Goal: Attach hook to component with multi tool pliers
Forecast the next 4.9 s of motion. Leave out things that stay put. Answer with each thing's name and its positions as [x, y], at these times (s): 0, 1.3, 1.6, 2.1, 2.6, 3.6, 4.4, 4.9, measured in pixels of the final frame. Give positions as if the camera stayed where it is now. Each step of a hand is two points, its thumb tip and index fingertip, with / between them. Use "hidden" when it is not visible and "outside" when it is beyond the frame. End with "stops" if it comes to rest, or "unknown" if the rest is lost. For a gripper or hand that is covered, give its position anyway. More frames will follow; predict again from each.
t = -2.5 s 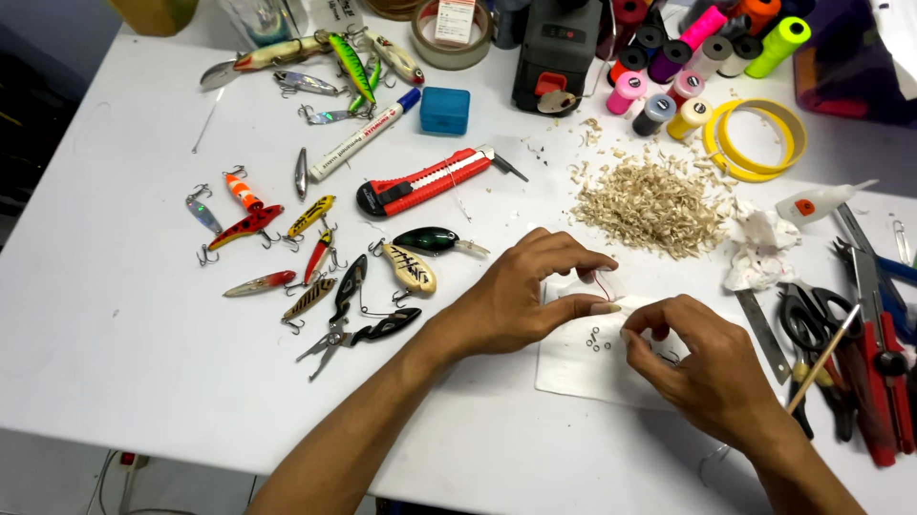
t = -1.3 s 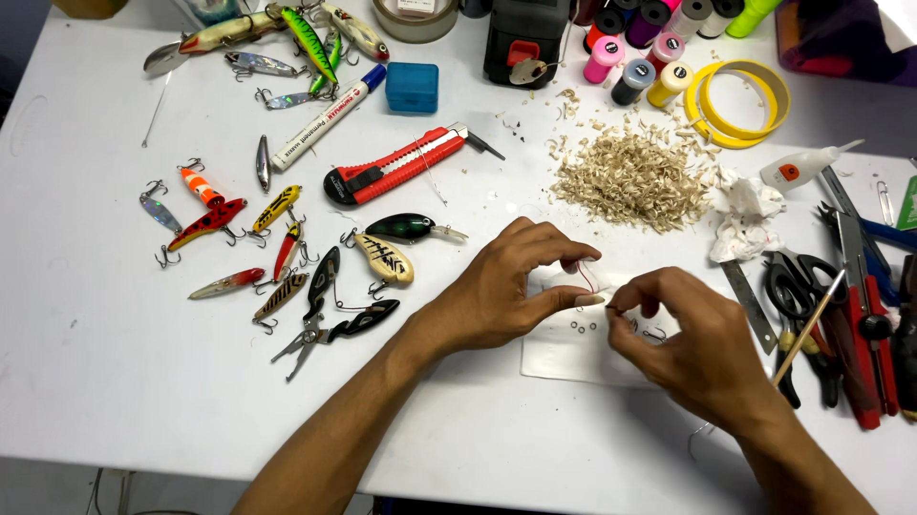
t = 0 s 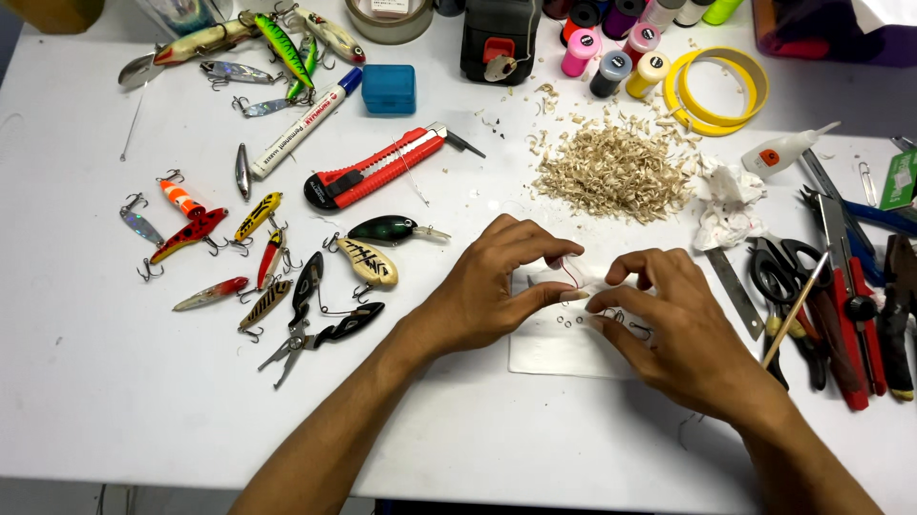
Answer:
small clear zip bag with red strip: [565, 276] [574, 277] [574, 275] [570, 288] [580, 299] [609, 290] [604, 297] [583, 299]
left hand: [575, 295]/[580, 253] [575, 299]/[578, 259] [573, 297]/[578, 258] [581, 310]/[590, 267] [590, 324]/[600, 279] [600, 290]/[601, 286] [601, 294]/[611, 283] [584, 281]/[581, 286]
right hand: [595, 324]/[592, 307] [572, 322]/[571, 303] [567, 324]/[567, 306] [615, 303]/[614, 288] [611, 301]/[605, 286] [620, 298]/[621, 264] [612, 301]/[612, 297] [609, 303]/[612, 303]

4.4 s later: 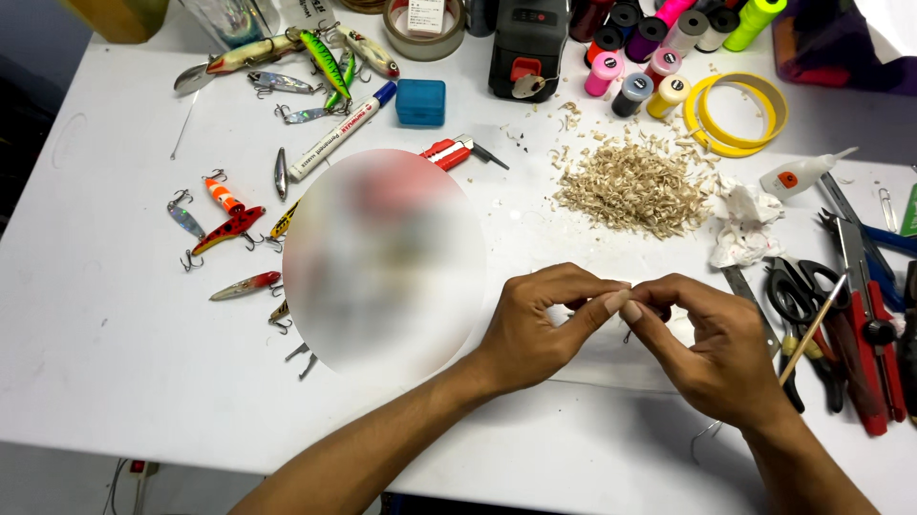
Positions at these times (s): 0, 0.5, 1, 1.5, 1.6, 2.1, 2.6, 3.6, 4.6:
small clear zip bag with red strip: [622, 303] [607, 303] [624, 305] [692, 301] [753, 292] outside [877, 144] stops
left hand: [618, 302]/[628, 293] [603, 289]/[599, 294] [621, 301]/[622, 305] [609, 289]/[619, 265] [603, 283]/[612, 263] [598, 277]/[606, 260] [603, 285]/[608, 276] [605, 302]/[606, 295] [584, 289]/[599, 270]
right hand: [628, 311]/[629, 307] [625, 313]/[628, 314] [638, 314]/[641, 319] [718, 309]/[710, 298] [780, 299]/[770, 288] outside [785, 342]/[778, 319] [712, 422]/[711, 411] [722, 451]/[728, 439]

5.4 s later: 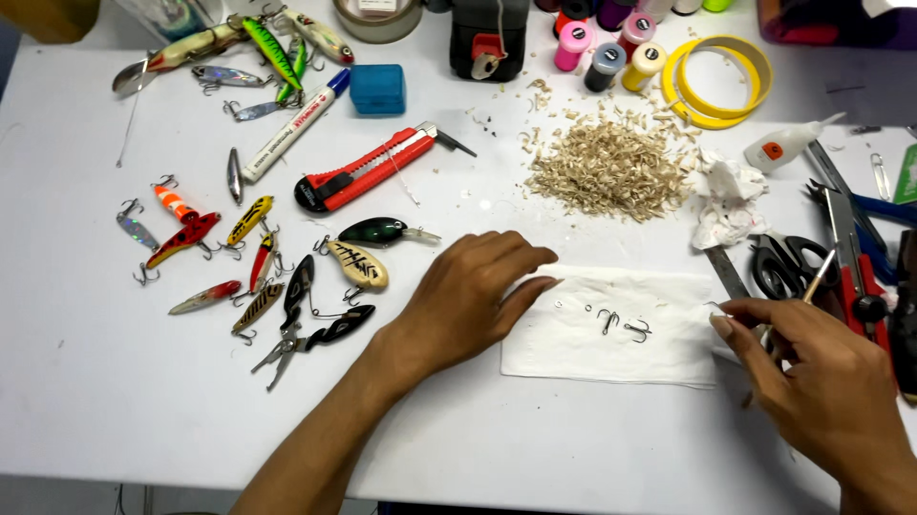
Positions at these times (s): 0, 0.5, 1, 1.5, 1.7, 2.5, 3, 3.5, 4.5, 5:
black multi-tool fishing pliers: [297, 335] [297, 335] [297, 335] [297, 335] [297, 335] [297, 335] [287, 367] [429, 373] [681, 286] [740, 247]
left hand: [551, 277]/[549, 258] [375, 159]/[371, 146] [328, 162]/[327, 156] [260, 141]/[267, 145] [230, 124]/[219, 160] [117, 109]/[124, 102] [54, 100]/[69, 96] [156, 110]/[172, 107] [614, 319]/[614, 302] [583, 315]/[605, 298]
right hand: [723, 327]/[729, 312] [580, 365]/[589, 349] [445, 450]/[467, 444] [414, 371]/[424, 362] [405, 333]/[419, 324] [313, 340]/[305, 331] [315, 359]/[294, 357] [463, 392]/[443, 367] [649, 298]/[606, 267] [726, 258]/[693, 238]

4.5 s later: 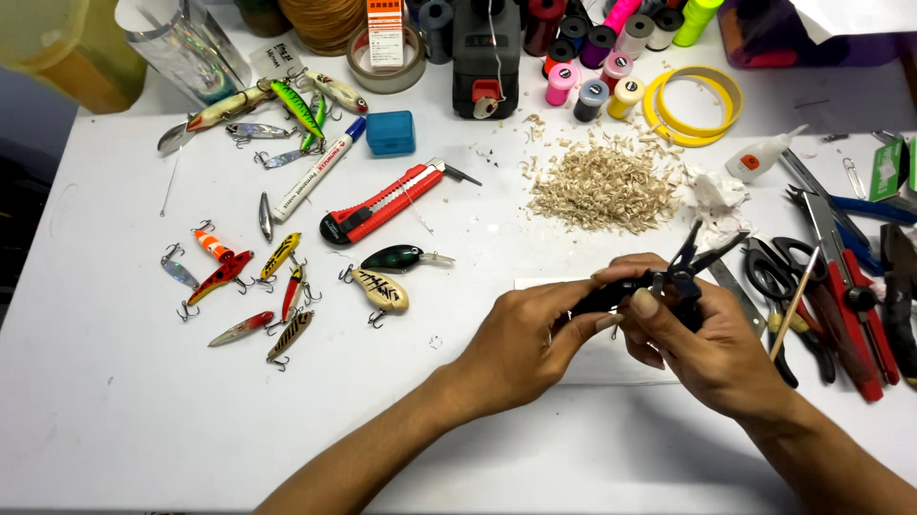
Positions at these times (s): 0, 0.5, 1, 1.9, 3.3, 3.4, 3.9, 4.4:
black multi-tool fishing pliers: [668, 286] [717, 248] [736, 262] [724, 266] [708, 344] [707, 344] [701, 345] [724, 331]
metal treble hook: [615, 329] [615, 329] [615, 329] [615, 329] [617, 328] [617, 327] [618, 322] [635, 315]
small metal split ring: [592, 316] [592, 316] hidden hidden [623, 313] [623, 313] [621, 312] hidden
left hand: [608, 318]/[608, 304] [584, 322]/[603, 304] [600, 318]/[623, 295] [592, 303]/[616, 278] [620, 314]/[612, 285] [620, 314]/[613, 287] [618, 314]/[612, 292] [629, 318]/[617, 277]
right hand: [638, 298]/[599, 274] [705, 259]/[675, 243] [739, 274]/[709, 261] [723, 277]/[693, 269] [644, 320]/[649, 306] [645, 320]/[648, 306] [641, 320]/[642, 304] [651, 321]/[666, 297]

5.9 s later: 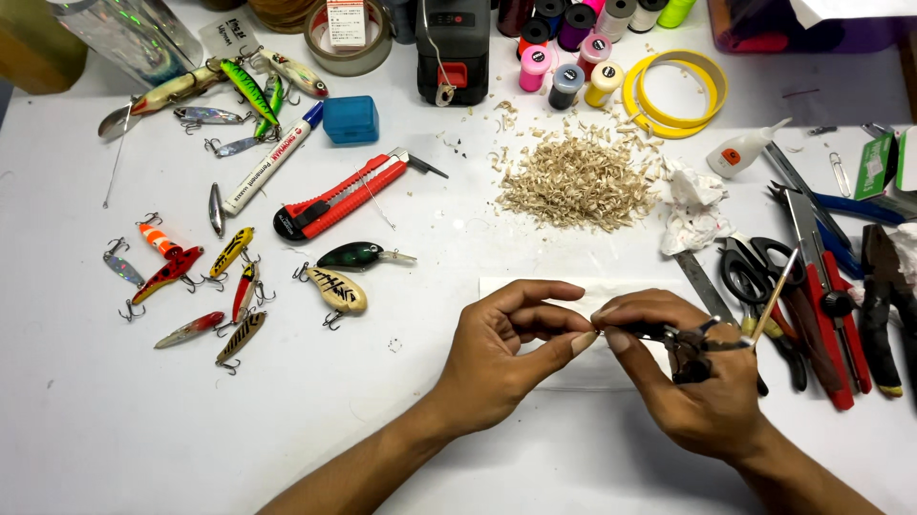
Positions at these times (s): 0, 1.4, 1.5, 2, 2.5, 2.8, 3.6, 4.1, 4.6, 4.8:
black multi-tool fishing pliers: [685, 343] [641, 356] [645, 352] [669, 334] [673, 330] [670, 331] [671, 333] stops
right hand: [612, 336]/[604, 320] [601, 330]/[590, 315] stops

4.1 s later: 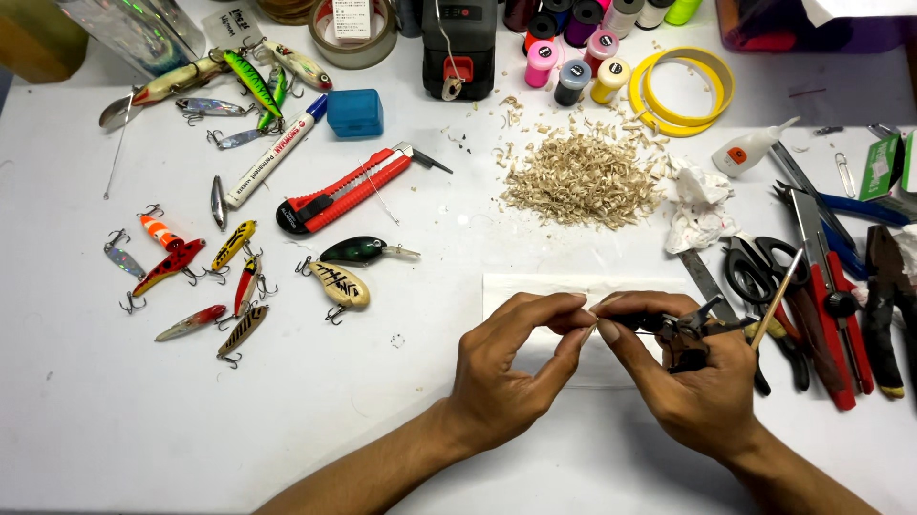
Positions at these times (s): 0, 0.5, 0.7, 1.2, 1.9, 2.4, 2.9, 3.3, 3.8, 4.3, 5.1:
black multi-tool fishing pliers: [679, 335] [680, 337] [680, 337] [681, 334] [680, 336] [675, 337] [617, 357] [616, 358] [612, 357] stops
right hand: [605, 330]/[610, 307] [605, 329]/[613, 306] [605, 327]/[612, 307] [604, 330]/[612, 309] [605, 328]/[614, 308] [616, 347]/[600, 330] [585, 377]/[605, 417] [587, 378]/[613, 417] [585, 374]/[615, 408] [585, 374]/[615, 406] [584, 368]/[609, 402]

